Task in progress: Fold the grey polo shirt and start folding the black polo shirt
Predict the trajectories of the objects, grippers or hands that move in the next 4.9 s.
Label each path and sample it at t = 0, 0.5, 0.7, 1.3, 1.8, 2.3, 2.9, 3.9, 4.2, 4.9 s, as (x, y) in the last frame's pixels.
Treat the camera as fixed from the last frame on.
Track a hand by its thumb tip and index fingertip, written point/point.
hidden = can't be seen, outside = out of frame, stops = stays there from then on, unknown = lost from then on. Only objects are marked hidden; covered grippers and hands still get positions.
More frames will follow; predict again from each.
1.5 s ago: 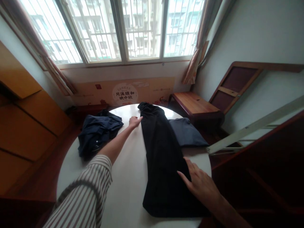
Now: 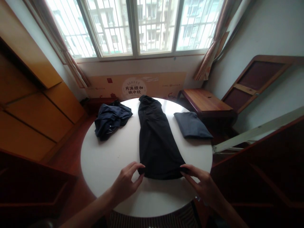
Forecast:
black polo shirt: (157, 137) (156, 140) (156, 140) (155, 141) (156, 141) (155, 143) stops
left hand: (141, 173)/(145, 169) (138, 182)/(140, 170) (138, 180)/(142, 173) (134, 180)/(141, 173) (134, 177)/(144, 170) (133, 187)/(143, 180) (147, 117)/(149, 113) (150, 112)/(150, 108) (149, 111)/(148, 107) (149, 103)/(147, 101)
right hand: (184, 173)/(181, 167) (186, 180)/(178, 178) (185, 182)/(178, 180) (178, 177)/(172, 179) (183, 178)/(176, 176) (191, 190)/(186, 191) (143, 133)/(142, 126) (142, 144)/(140, 133) (142, 189)/(131, 166) (142, 184)/(131, 175)

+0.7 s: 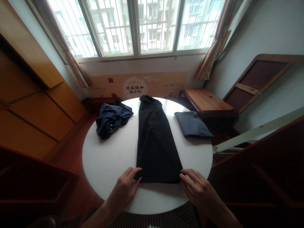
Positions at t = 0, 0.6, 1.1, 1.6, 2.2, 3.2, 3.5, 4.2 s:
left hand: (139, 178)/(143, 171) (134, 178)/(141, 171) (134, 175)/(144, 168) (133, 185)/(143, 179) (148, 116)/(150, 112) (151, 111)/(151, 108) (149, 110)/(149, 107) (150, 102)/(148, 101)
right hand: (185, 180)/(178, 179) (178, 176)/(172, 178) (183, 176)/(176, 175) (191, 188)/(186, 189) (144, 132)/(142, 126) (142, 143)/(141, 132) (142, 187)/(132, 164) (142, 182)/(132, 173)

